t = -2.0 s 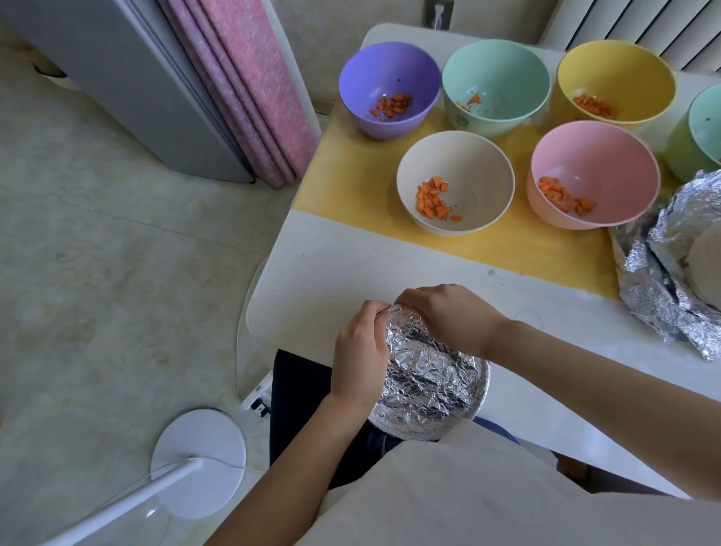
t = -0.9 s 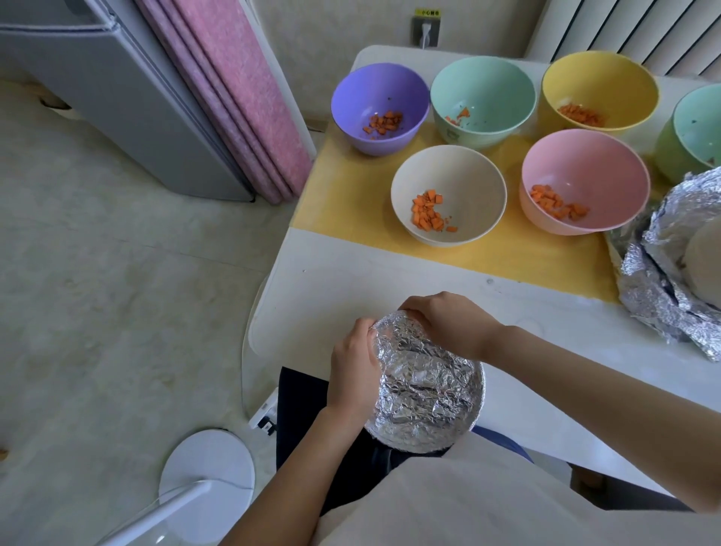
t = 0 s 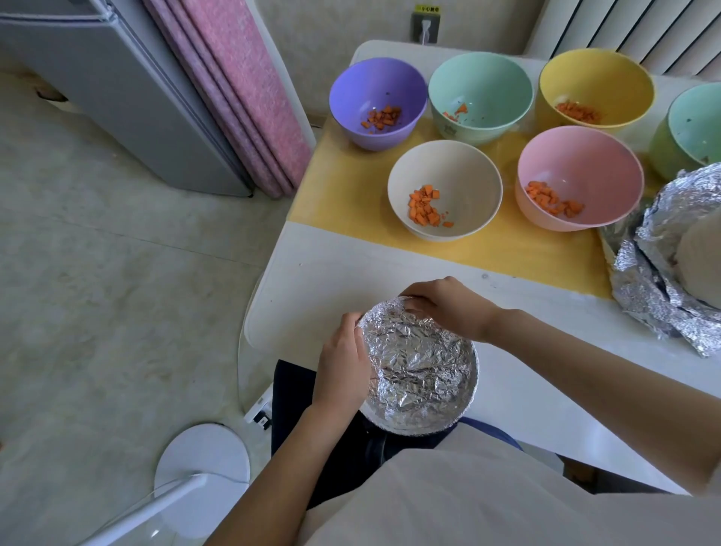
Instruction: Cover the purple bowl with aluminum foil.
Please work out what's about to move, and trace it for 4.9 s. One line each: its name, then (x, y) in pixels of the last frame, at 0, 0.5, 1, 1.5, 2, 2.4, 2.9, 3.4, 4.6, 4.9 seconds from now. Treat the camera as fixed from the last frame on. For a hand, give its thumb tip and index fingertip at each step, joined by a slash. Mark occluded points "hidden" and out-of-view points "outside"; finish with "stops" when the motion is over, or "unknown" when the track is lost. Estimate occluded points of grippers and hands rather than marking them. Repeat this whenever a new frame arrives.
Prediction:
foil-covered purple bowl: (416, 366) (411, 367) (401, 349) (400, 350) (402, 351) (405, 354) (398, 347) (414, 361) (404, 355) (404, 356)
left hand: (357, 324)/(360, 312) (367, 312)/(375, 306) (373, 304)/(381, 292) (380, 300)/(377, 299) (384, 297)/(376, 305) (386, 296)/(377, 306) (374, 300)/(369, 303) (368, 303)/(361, 314) (364, 293)/(372, 291) (364, 293)/(371, 291)
right hand: (406, 300)/(400, 305) (400, 301)/(392, 297) (399, 296)/(385, 286) (438, 309)/(382, 280) (414, 303)/(374, 287) (399, 302)/(371, 291) (420, 305)/(391, 281) (414, 302)/(376, 291) (398, 284)/(390, 283) (404, 286)/(397, 290)

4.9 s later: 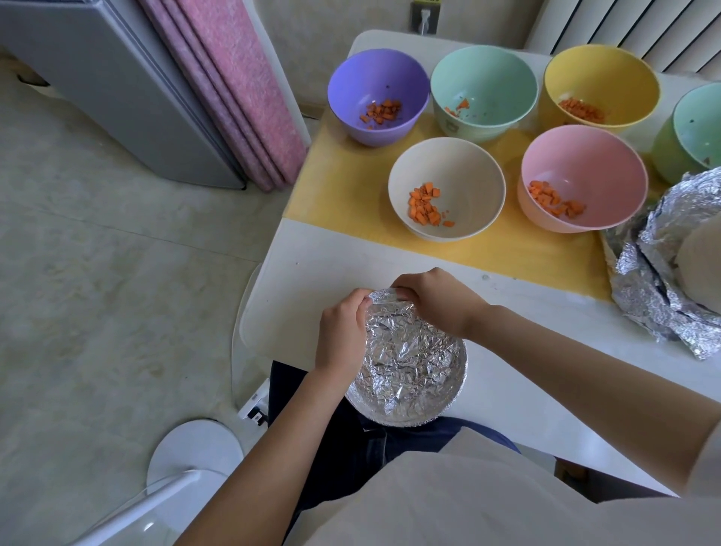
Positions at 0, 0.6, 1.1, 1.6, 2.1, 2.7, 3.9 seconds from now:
foil-covered purple bowl: (404, 359) (392, 340) (394, 336) (394, 337) (394, 338) (395, 346) (395, 344)
left hand: (364, 295)/(371, 293) (346, 293)/(350, 280) (364, 294)/(373, 282) (365, 290)/(371, 271) (369, 289)/(373, 278) (368, 298)/(369, 301) (369, 299)/(374, 284)
right hand: (405, 288)/(397, 292) (398, 275)/(393, 270) (392, 288)/(384, 270) (402, 286)/(385, 268) (415, 298)/(384, 269) (426, 303)/(366, 278) (399, 291)/(377, 275)

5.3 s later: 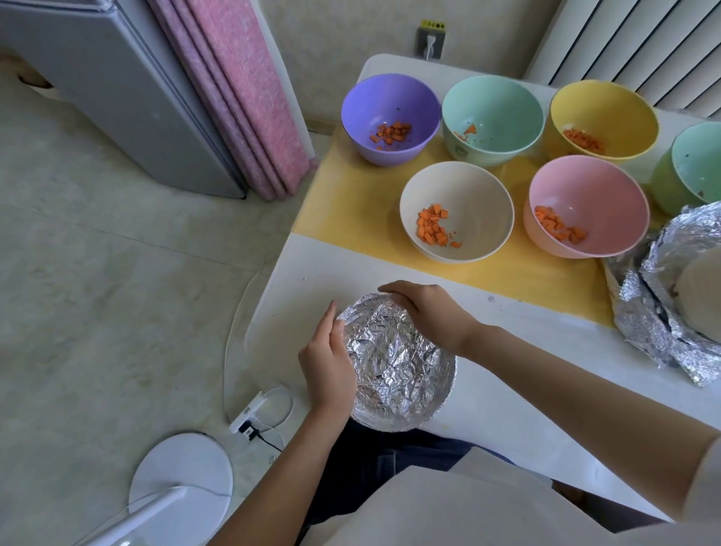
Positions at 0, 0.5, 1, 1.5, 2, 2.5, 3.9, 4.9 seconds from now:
foil-covered purple bowl: (394, 362) (387, 348) (389, 352) (382, 353) (363, 345) (350, 339) (473, 366) (389, 335)
left hand: (332, 323)/(329, 304) (339, 302)/(341, 282) (338, 302)/(342, 286) (343, 294)/(352, 270) (319, 288)/(334, 272) (318, 285)/(331, 265) (408, 324)/(414, 308) (326, 327)/(330, 314)
right hand: (390, 293)/(380, 287) (389, 285)/(382, 285) (381, 285)/(365, 281) (389, 290)/(365, 285) (359, 273)/(347, 265) (359, 273)/(339, 271) (498, 304)/(480, 287) (432, 288)/(420, 269)

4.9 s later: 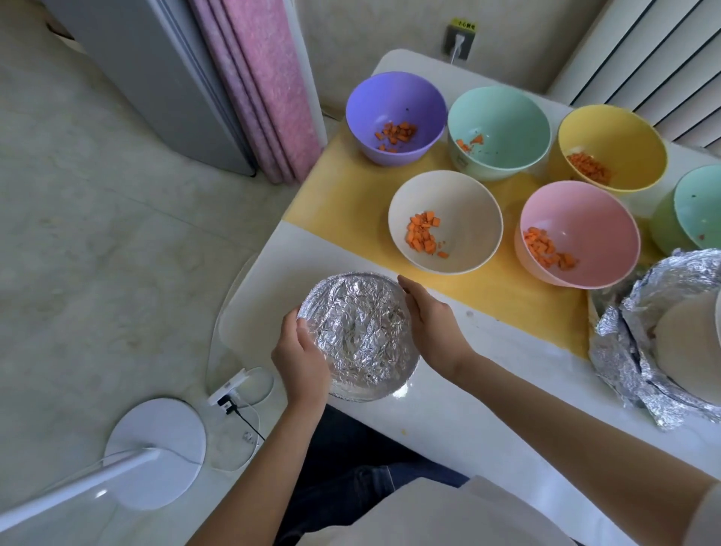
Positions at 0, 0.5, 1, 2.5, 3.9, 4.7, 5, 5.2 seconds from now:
foil-covered purple bowl: (358, 337) (357, 332) (363, 334) (346, 320) (339, 299) (305, 230) (278, 209) (257, 180)
purple bowl with carrot pieces: (395, 117) (395, 117) (395, 117) (395, 117) (395, 117) (395, 117) (393, 115) (355, 142)
left hand: (297, 320)/(304, 308) (310, 281)/(319, 267) (312, 282)/(323, 285) (295, 281)/(308, 289) (302, 244)/(318, 236) (239, 201)/(250, 199) (204, 187)/(213, 185) (179, 170)/(193, 175)
right hand: (407, 296)/(399, 275) (394, 285)/(380, 259) (366, 272)/(346, 257) (391, 277)/(384, 269) (370, 246)/(365, 239) (386, 156)/(382, 133) (383, 149)/(373, 148) (361, 178)/(350, 178)

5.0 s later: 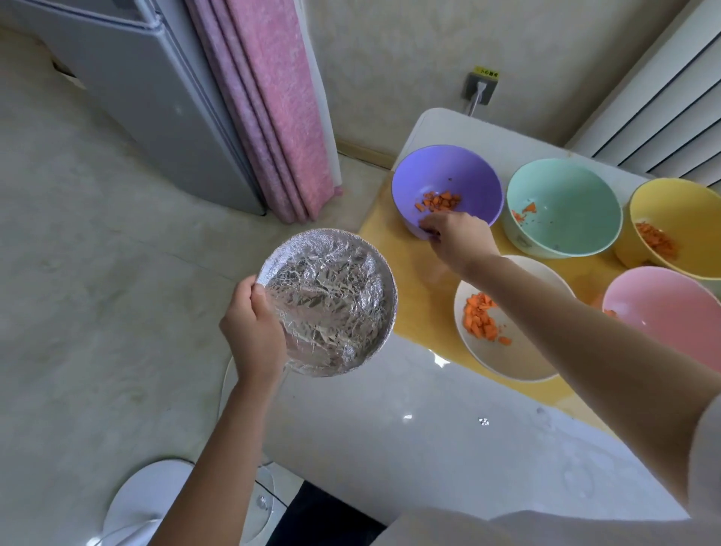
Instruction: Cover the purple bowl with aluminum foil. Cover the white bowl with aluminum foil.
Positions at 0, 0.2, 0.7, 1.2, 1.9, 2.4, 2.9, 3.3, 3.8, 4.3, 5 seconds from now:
foil-covered purple bowl: (327, 302) (304, 272) (326, 270) (362, 257) (447, 173) stops
purple bowl with carrot pieces: (446, 191) (408, 223) (388, 361) (399, 380) stops
left hand: (250, 288)/(256, 281) (224, 275)/(236, 274) (236, 279)/(248, 264) (272, 253)/(285, 240) (366, 234)/(371, 216) (365, 290)/(375, 267) (361, 282)/(368, 267) (504, 341)/(519, 319) (533, 478)/(547, 440) outside outside
right hand: (438, 229)/(424, 225) (418, 265)/(403, 262) (433, 414)/(415, 417) (465, 278)/(444, 272) (498, 201)/(487, 210) (487, 195)/(477, 207) (544, 245)/(540, 236) (587, 450)/(578, 418) (691, 513)/(655, 479) outside outside

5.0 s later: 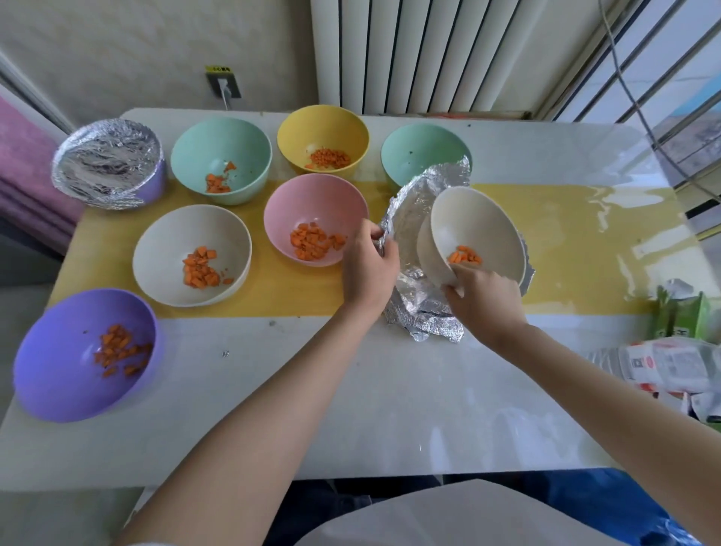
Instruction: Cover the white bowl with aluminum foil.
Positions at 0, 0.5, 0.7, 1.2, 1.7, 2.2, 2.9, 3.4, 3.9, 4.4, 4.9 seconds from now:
purple bowl with carrot pieces: (87, 353) (87, 353) (87, 353) (87, 353) (94, 355) (71, 412) hidden hidden hidden hidden hidden
aluminum foil sheet: (418, 220) (347, 190) (322, 208) (243, 268) (226, 273) (186, 304) (115, 379) (129, 382) (133, 383) (129, 387) (145, 386)
white bowl: (472, 242) (459, 249) stops
left hand: (386, 237)/(385, 241) (298, 219)/(295, 220) (264, 239)/(261, 241) (151, 329)/(146, 335) (100, 426)/(111, 414) outside/(44, 408) (15, 411)/(5, 440) (21, 414)/(25, 433) (25, 413)/(47, 429) (19, 396)/(18, 383) (121, 391)/(127, 347)
right hand: (452, 280)/(452, 282) (442, 284)/(443, 279) (412, 275)/(423, 255) (287, 287)/(291, 299) (254, 299)/(249, 315) (218, 319)/(220, 338) (166, 353)/(183, 367) (182, 351)/(201, 357) (181, 355)/(203, 363) (184, 354)/(207, 357) (154, 360)/(121, 329)

